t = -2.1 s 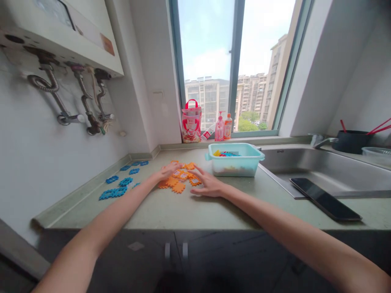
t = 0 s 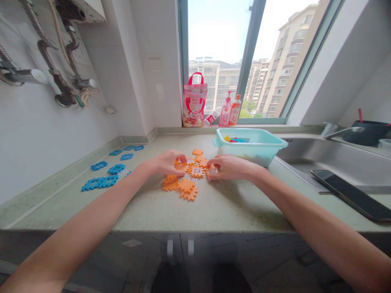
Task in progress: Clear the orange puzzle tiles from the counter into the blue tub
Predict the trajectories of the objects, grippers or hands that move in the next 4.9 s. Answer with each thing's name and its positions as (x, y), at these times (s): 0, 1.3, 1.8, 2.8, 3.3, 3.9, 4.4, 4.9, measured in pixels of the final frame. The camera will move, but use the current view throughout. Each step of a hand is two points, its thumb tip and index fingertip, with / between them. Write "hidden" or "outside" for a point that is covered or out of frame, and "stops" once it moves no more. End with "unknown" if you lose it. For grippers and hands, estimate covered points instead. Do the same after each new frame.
stack of orange puzzle tiles: (179, 164) (166, 160) (162, 153) (170, 162) (171, 166) (172, 172) (173, 172) (178, 169)
bunch of orange puzzle tiles: (211, 170) (202, 172) (190, 182) (212, 170) (213, 173) (213, 170) (209, 164) (207, 168)
solid orange puzzle tile: (170, 185) (170, 185) (170, 185) (170, 185) (170, 185) (170, 185) (170, 185) (179, 175)
left hand: (184, 172)/(185, 164) (167, 166)/(165, 162) (162, 160)/(165, 153) (171, 167)/(172, 159) unknown
right hand: (208, 177)/(207, 168) (199, 178)/(193, 172) (188, 187)/(182, 178) (208, 166)/(202, 160) (218, 180)/(207, 169) (214, 177)/(205, 168) (208, 171)/(199, 161) (207, 174)/(204, 168)

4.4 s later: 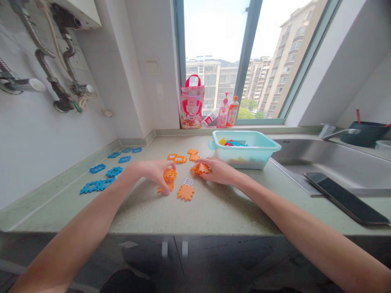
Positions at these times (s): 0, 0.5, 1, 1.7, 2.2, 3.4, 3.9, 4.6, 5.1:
stack of orange puzzle tiles: (169, 175) (172, 174) (170, 168) (176, 173) (178, 171) (179, 164) (179, 167) stops
solid orange puzzle tile: (166, 188) (174, 178) (171, 180) hidden hidden (174, 184) stops
left hand: (168, 194)/(175, 172) (176, 187)/(179, 171) (179, 175)/(176, 168) (185, 178)/(187, 169) (186, 177)/(188, 164) (175, 159)/(180, 156) (176, 162)/(178, 160) (174, 159)/(169, 162) (171, 162)/(170, 161)
right hand: (203, 174)/(195, 164) (201, 177)/(199, 171) (203, 172)/(204, 169) (200, 175)/(204, 170) (195, 177)/(196, 163) (196, 175)/(191, 169) (196, 176)/(193, 171) stops

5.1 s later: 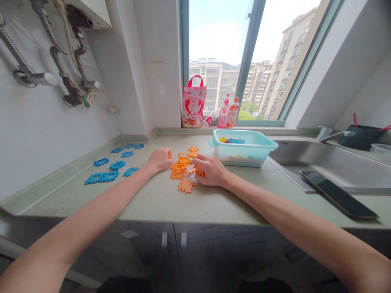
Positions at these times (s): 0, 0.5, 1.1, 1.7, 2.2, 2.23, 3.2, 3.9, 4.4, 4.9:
stack of orange puzzle tiles: (181, 164) (181, 157) (179, 157) (180, 158) (177, 157) (177, 156) (170, 156) (168, 151) (172, 163) (172, 164)
bunch of orange puzzle tiles: (200, 171) (199, 170) (213, 179) (213, 179) (216, 179) (215, 179) (241, 132) hidden hidden hidden
orange frame tile: hidden hidden (187, 173) (187, 173) (187, 173) (187, 173) (187, 173) (188, 173) (233, 129) hidden
left hand: (172, 158)/(170, 157) (187, 160)/(182, 153) (184, 160)/(183, 153) (184, 162)/(182, 157) (179, 160)/(187, 149) (179, 160)/(187, 150) (174, 161)/(177, 158) (171, 155)/(176, 153) (175, 175)/(176, 165) (173, 173)/(178, 165)
right hand: (197, 173)/(190, 167) (197, 171)/(192, 167) (244, 118)/(244, 114) (200, 171)/(198, 162) (208, 171)/(202, 163) (209, 174)/(204, 166) (234, 136)/(237, 127) (190, 178)/(184, 172) (228, 132)/(229, 126) (184, 197)/(178, 188)

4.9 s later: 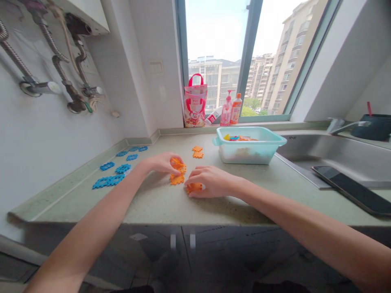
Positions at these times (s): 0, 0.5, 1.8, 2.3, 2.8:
solid orange puzzle tile: (194, 187) (189, 175) (192, 185) hidden hidden
stack of orange puzzle tiles: (177, 164) (184, 156) (184, 161) (184, 162) (180, 160)
left hand: (179, 174)/(182, 166) (188, 169)/(193, 160) (190, 169)/(191, 164) (191, 171)/(191, 164) (184, 166)/(187, 161)
right hand: (191, 198)/(184, 189) (189, 181)/(180, 171) (193, 188)/(185, 184) (233, 131)/(234, 123) (200, 160)/(195, 151)

